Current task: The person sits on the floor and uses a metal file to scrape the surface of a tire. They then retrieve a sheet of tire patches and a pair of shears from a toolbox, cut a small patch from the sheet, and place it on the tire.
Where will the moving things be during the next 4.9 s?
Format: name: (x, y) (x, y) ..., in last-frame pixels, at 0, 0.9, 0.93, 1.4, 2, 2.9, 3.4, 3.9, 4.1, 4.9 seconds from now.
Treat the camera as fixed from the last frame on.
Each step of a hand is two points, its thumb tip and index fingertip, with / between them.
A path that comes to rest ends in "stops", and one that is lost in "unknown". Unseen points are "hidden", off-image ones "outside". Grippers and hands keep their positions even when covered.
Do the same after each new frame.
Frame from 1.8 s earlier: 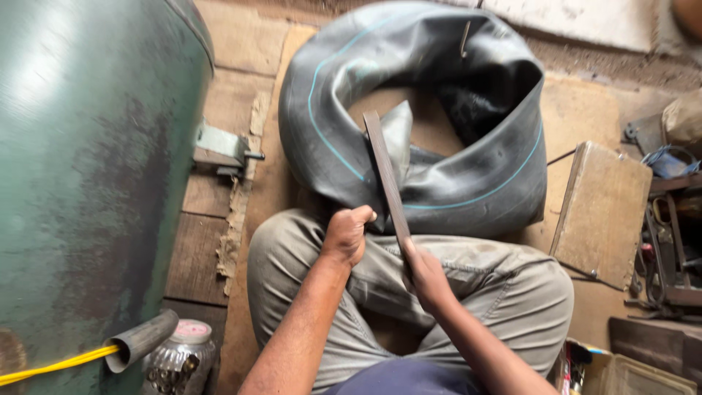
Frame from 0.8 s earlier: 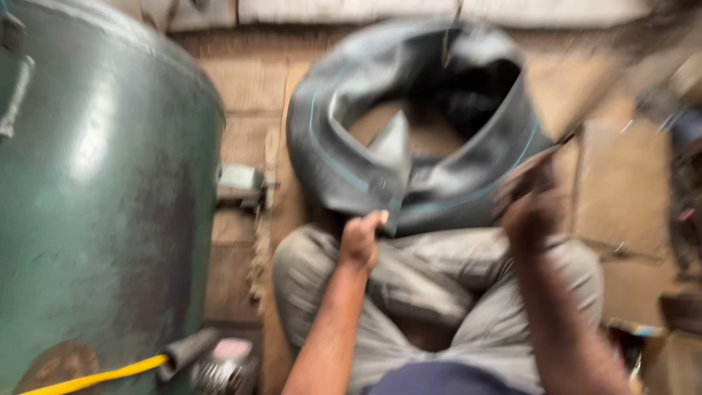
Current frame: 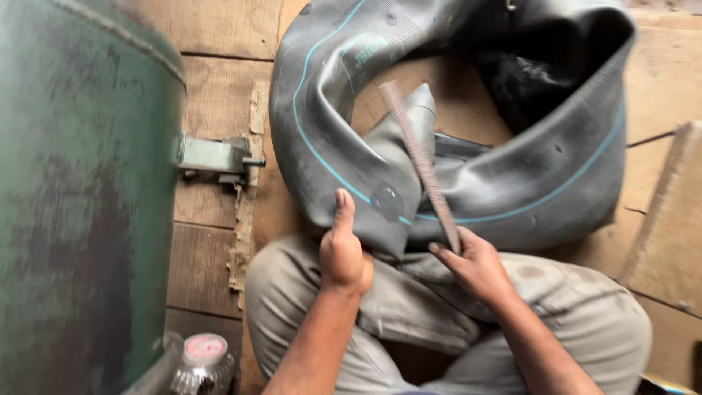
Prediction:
metal file: (421, 167) (585, 118) (588, 118) (531, 175) stops
black rubber inner tube: (444, 126) (427, 121) (426, 118) (394, 109) (404, 113) stops
left hand: (339, 196)/(362, 185) (334, 190)/(352, 175) (333, 189)/(352, 173) (334, 193)/(344, 172) outside/(623, 363) outside/(573, 387) outside/(570, 385) outside/(566, 385) outside/(559, 383) outside/(567, 386)
right hand: (435, 249)/(443, 243) (495, 200)/(507, 209) (496, 199)/(504, 209) (535, 240)/(527, 246) outside outside outside outside outside outside

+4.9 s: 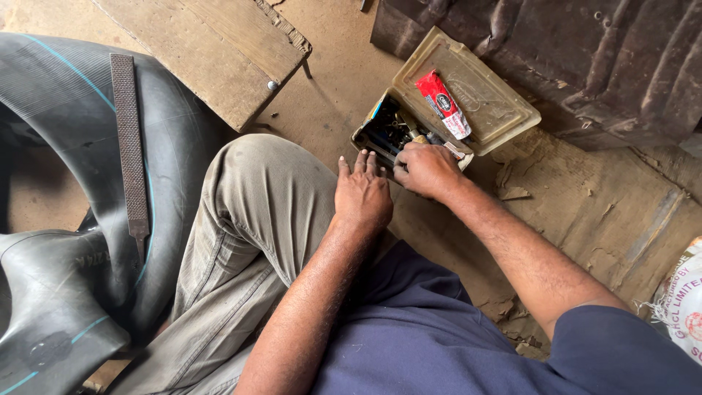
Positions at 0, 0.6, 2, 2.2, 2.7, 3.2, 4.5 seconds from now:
black printed patch sheet: hidden (395, 141) (222, 74) (221, 73) (219, 70) (220, 73) (180, 126)
brass-handled shears: hidden hidden outside outside outside outside (262, 56)
left hand: (381, 190)/(379, 167) (385, 141)/(376, 134) (240, 91)/(224, 68) (240, 89)/(223, 67) (236, 87)/(221, 65) (234, 92)/(198, 66) (174, 133)/(130, 107)
right hand: (395, 168)/(400, 165) (412, 133)/(410, 136) outside outside outside outside (288, 82)/(296, 57)

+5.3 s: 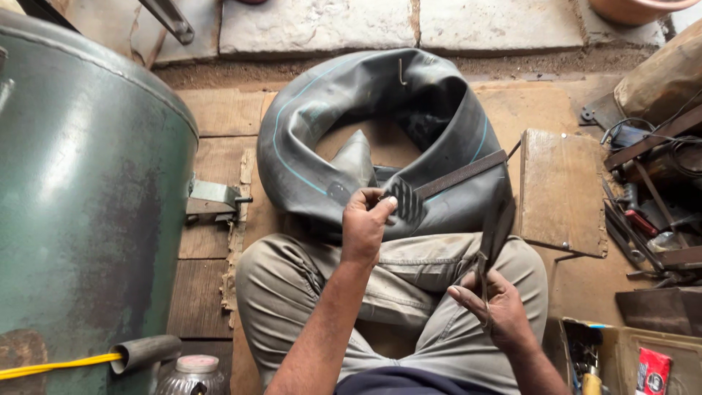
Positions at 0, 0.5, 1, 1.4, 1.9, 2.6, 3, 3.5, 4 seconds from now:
black rubber inner tube: (384, 143) (384, 143) (384, 143) (384, 143) (384, 143) (383, 167) stops
black printed patch sheet: (404, 203) (422, 196) (393, 211) (318, 190) (372, 211) (352, 187) (349, 193) stops
brass-handled shears: (485, 258) (437, 301) (424, 279) (392, 285) stops
left hand: (394, 198)/(389, 191) (401, 200)/(406, 201) (382, 225)/(380, 220) (313, 211)/(303, 201) (356, 230)/(347, 218) (320, 208)/(324, 201) (317, 210)/(322, 204) (333, 213)/(334, 211) (334, 212)/(334, 210)
right hand: (455, 292)/(461, 284) (429, 328)/(421, 331) (410, 301)/(408, 311) (392, 324)/(402, 308) (387, 205)/(381, 194) (362, 181)/(359, 165) (359, 188)/(356, 172) stops

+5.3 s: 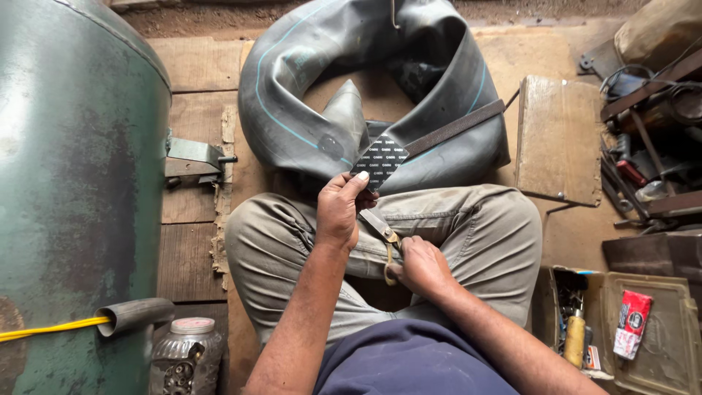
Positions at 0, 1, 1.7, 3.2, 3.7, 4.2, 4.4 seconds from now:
black printed patch sheet: (378, 162) (382, 152) (400, 169) (414, 184) stops
brass-handled shears: (389, 236) (423, 236) (409, 232) (411, 224) stops
left hand: (364, 174)/(366, 178) (366, 158)/(371, 163) (384, 168)/(387, 175) (399, 182)/(398, 192) stops
right hand: (390, 267)/(406, 253) (405, 265)/(413, 263) (403, 257)/(403, 266) (401, 249)/(407, 260) (399, 250)/(407, 260) (399, 244)/(409, 256) (398, 244)/(407, 255)

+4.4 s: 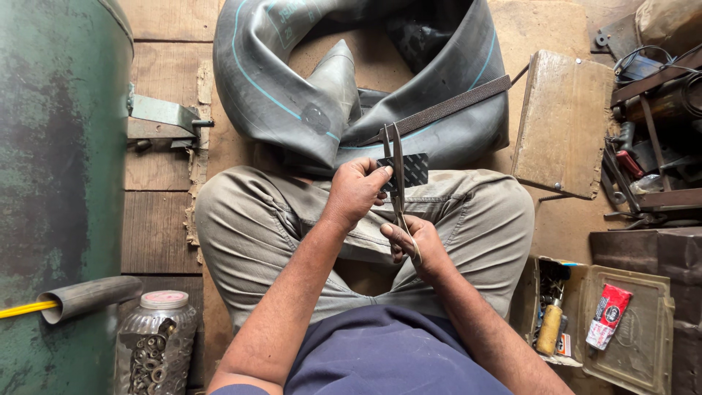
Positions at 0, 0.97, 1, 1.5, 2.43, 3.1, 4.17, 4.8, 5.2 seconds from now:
black printed patch sheet: (405, 171) (405, 181) (405, 181) (397, 183) (408, 124) (550, 308) stops
brass-handled shears: (398, 203) (398, 201) (398, 201) (391, 204) (434, 190) (412, 152) (404, 196) (408, 212) (406, 213)
small black patch piece: hidden hidden hidden hidden (414, 155) (448, 188) (368, 164) (363, 188) (365, 192)
left hand: (389, 167)/(387, 179) (391, 171)/(396, 177) (391, 172)/(396, 178) (381, 168)/(381, 173) (407, 144)/(409, 147) (445, 183)/(445, 185) (371, 165)/(375, 166) (378, 193)/(378, 188) (377, 195)/(375, 192)
right hand: (383, 227)/(392, 239) (385, 222)/(392, 239) (385, 221)/(392, 238) (382, 220)/(389, 236) (415, 194)/(411, 208) (405, 204)/(396, 208) (384, 233)/(408, 213) (391, 251)/(422, 227) (390, 251)/(424, 233)

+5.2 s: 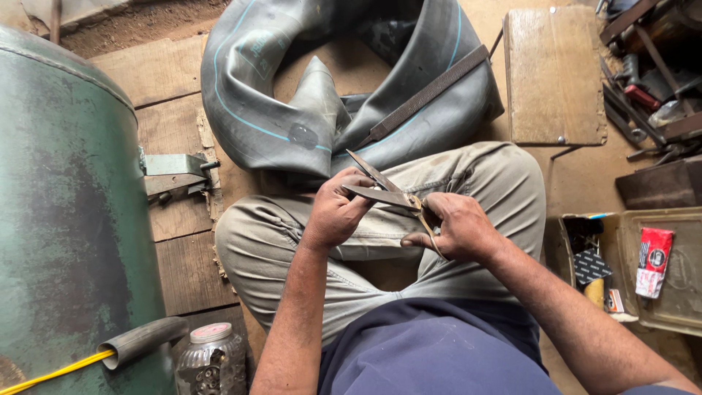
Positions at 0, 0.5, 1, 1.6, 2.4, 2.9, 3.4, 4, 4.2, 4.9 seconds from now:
brass-handled shears: (412, 203) (413, 205) (409, 203) (410, 192) (412, 193) (409, 198) (400, 201) (398, 196) stops
small black patch piece: (365, 192) (366, 191) (366, 189) (365, 184) (366, 173) (354, 168) (361, 172) (358, 185) stops
left hand: (377, 193)/(376, 190) (377, 192)/(381, 190) (379, 194)/(385, 191) (377, 188)/(387, 180) (372, 178)/(371, 177) (356, 168)/(349, 151) (352, 171)/(349, 166) (353, 176)/(350, 169) (353, 175)/(350, 169) (356, 178)/(355, 163)
right hand: (405, 244)/(434, 219) (403, 238)/(435, 223) (398, 240)/(429, 220) (397, 233)/(430, 209) (402, 229)/(414, 216) (396, 233)/(404, 229) (383, 239)/(408, 215) (380, 235)/(410, 210) (381, 234)/(412, 211) (380, 233)/(415, 215)

